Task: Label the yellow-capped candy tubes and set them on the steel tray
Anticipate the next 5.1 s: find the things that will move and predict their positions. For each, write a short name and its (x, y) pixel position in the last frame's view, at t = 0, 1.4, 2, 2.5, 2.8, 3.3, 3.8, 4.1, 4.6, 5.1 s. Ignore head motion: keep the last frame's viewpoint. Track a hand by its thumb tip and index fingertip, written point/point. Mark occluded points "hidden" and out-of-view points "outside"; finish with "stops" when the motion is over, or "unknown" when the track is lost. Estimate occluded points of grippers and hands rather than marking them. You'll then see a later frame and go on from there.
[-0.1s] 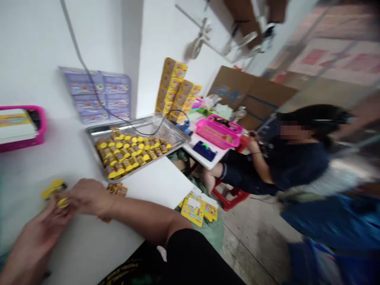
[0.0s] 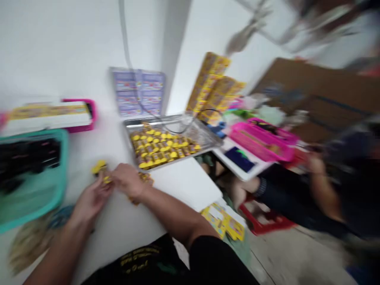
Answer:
yellow-capped candy tube: (106, 176) (102, 177) (102, 177) (138, 152) (170, 135) hidden hidden hidden hidden hidden
printed yellow label sleeve: hidden hidden hidden hidden hidden hidden hidden (132, 190) (129, 190) (122, 183)
left hand: (103, 178)/(108, 171) (100, 172)/(105, 174) (99, 172)/(100, 174) (106, 176)/(107, 179) (113, 177)/(112, 184) (107, 188)/(95, 194) (95, 204)/(85, 207) (132, 194)/(125, 194) (127, 187)/(122, 191) (119, 183)/(116, 188)
right hand: (108, 183)/(104, 176) (105, 179)/(101, 179) (102, 182)/(99, 176) (134, 151)/(138, 147) (165, 136)/(170, 134) (138, 175)/(142, 177) (138, 184)/(140, 187) (139, 182)/(141, 186) (131, 190)/(132, 182) (129, 188)/(130, 182)

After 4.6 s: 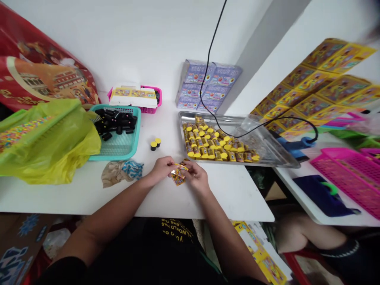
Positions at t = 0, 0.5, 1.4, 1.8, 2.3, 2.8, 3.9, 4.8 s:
yellow-capped candy tube: (158, 142) (158, 142) (165, 138) (172, 150) (172, 151) (172, 150) (173, 146) (173, 146)
printed yellow label sleeve: (179, 169) (176, 161) (162, 149) (168, 155) (168, 155) (168, 160) (168, 155) (167, 154)
left hand: (180, 165)/(174, 167) (175, 160)/(170, 162) (166, 150)/(160, 154) (171, 157)/(166, 157) (172, 157)/(170, 155) (172, 156)/(170, 157) (168, 149)/(168, 151) (167, 148)/(164, 150)
right hand: (182, 169)/(182, 164) (181, 167)/(182, 162) (165, 142)/(164, 138) (174, 152)/(174, 149) (172, 152)/(174, 149) (171, 149)/(174, 148) (174, 144)/(177, 145) (172, 144)/(177, 145)

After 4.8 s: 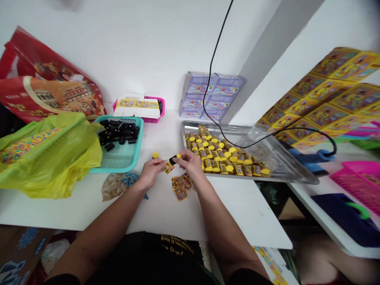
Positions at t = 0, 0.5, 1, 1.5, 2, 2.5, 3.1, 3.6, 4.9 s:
yellow-capped candy tube: (175, 159) (175, 159) (171, 163) (170, 164) (171, 166) (168, 165) (166, 166) (168, 165) (163, 160)
printed yellow label sleeve: (168, 168) (167, 169) (164, 167) (165, 168) (167, 171) (165, 169) (164, 168) (165, 168) (162, 158)
left hand: (168, 162)/(165, 163) (167, 162)/(163, 159) (165, 161)/(160, 160) (167, 160)/(165, 164) (169, 163)/(169, 168) (169, 163)/(168, 166) (168, 161)/(165, 165) (168, 163)/(166, 164) (161, 158)/(164, 156)
right hand: (173, 158)/(179, 159) (176, 158)/(179, 159) (170, 162)/(176, 161) (169, 162)/(174, 162) (173, 168)/(173, 162) (170, 169)/(171, 163) (169, 168)/(170, 164) (166, 169)/(164, 160) (165, 165)/(163, 158)

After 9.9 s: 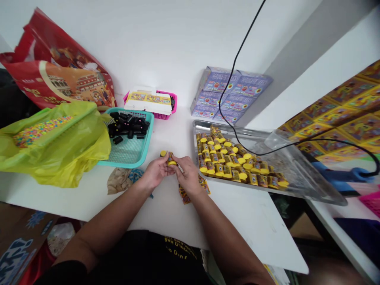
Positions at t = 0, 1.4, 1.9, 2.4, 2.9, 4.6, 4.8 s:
left hand: (170, 154)/(173, 158) (171, 155)/(173, 158) (173, 157)/(173, 158) (174, 158)/(174, 160) (170, 156)/(173, 157) (167, 154)/(164, 157) (168, 157)/(165, 160)
right hand: (172, 165)/(169, 158) (175, 164)/(172, 161) (176, 165)/(174, 161) (177, 165)/(176, 165) (179, 162)/(176, 165) (259, 160)/(264, 161) (252, 155)/(254, 156)

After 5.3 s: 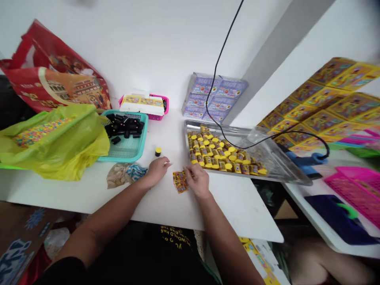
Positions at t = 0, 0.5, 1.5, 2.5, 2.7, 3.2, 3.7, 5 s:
yellow-capped candy tube: (158, 152) (158, 152) (158, 152) (158, 152) (158, 152) (158, 152) (158, 152) (174, 156)
printed yellow label sleeve: hidden hidden (180, 175) (180, 167) (180, 165) (177, 164) (171, 157) (167, 158)
left hand: (174, 164)/(170, 166) (140, 177)/(140, 172) (178, 170)/(177, 172) (182, 168)/(175, 171) (180, 164)/(175, 169) (180, 164)/(175, 167) (171, 156)/(168, 160) (172, 161)/(168, 160)
right hand: (187, 168)/(187, 171) (182, 168)/(182, 172) (184, 170)/(185, 166) (184, 168)/(185, 168) (188, 167)/(186, 169) (185, 167)/(184, 162) (178, 155)/(177, 156) (176, 153)/(177, 152)

